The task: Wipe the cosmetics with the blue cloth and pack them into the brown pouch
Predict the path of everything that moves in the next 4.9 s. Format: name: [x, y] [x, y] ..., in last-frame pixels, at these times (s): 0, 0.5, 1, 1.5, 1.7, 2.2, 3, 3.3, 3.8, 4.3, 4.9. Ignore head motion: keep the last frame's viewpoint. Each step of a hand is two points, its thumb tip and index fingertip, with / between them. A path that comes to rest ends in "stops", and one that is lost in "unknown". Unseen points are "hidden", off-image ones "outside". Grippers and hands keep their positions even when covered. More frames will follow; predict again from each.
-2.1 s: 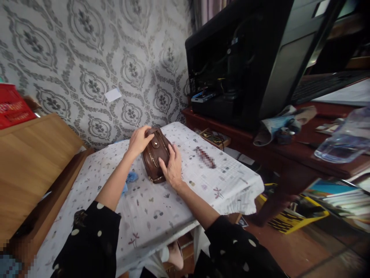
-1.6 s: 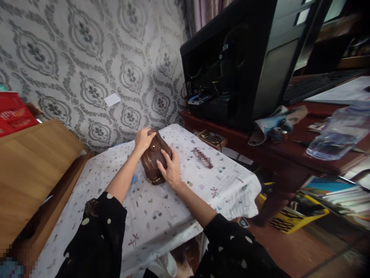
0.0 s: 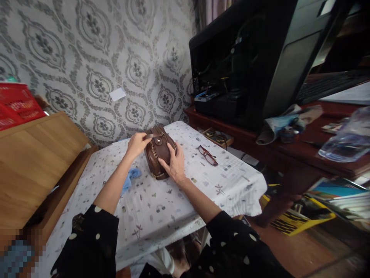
left hand: [150, 139]/[147, 143] [163, 134]/[163, 135] [163, 132]/[160, 138] [162, 133]/[161, 137] [164, 134]/[163, 139] [161, 139]/[162, 139] [147, 142]/[150, 144] [149, 144]/[150, 148] [167, 139]/[167, 140] [169, 138]/[167, 143] [149, 145]/[151, 146]
right hand: [159, 158]/[167, 144] [166, 156]/[177, 144] [164, 156]/[177, 143] [169, 154]/[175, 144] [168, 154]/[175, 144] [168, 154]/[176, 144] [166, 156]/[175, 145] [166, 156]/[176, 144] [171, 154]/[175, 144] [170, 153]/[175, 144] [162, 159]/[176, 144]

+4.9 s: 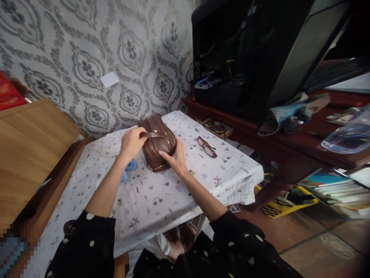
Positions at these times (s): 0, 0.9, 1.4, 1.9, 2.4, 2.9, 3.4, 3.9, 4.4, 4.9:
left hand: [145, 136]/[148, 138] [163, 138]/[165, 134] [167, 137]/[168, 139] [148, 141]/[149, 139] [148, 146]/[146, 151] [152, 149]/[152, 152] [172, 155]/[168, 162] [169, 157]/[168, 163] [170, 152]/[172, 153] [169, 156]/[171, 157]
right hand: [159, 151]/[174, 135] [167, 147]/[173, 135] [166, 147]/[174, 135] [159, 151]/[173, 135] [158, 151]/[174, 135] [162, 150]/[173, 135] [165, 148]/[172, 134] stops

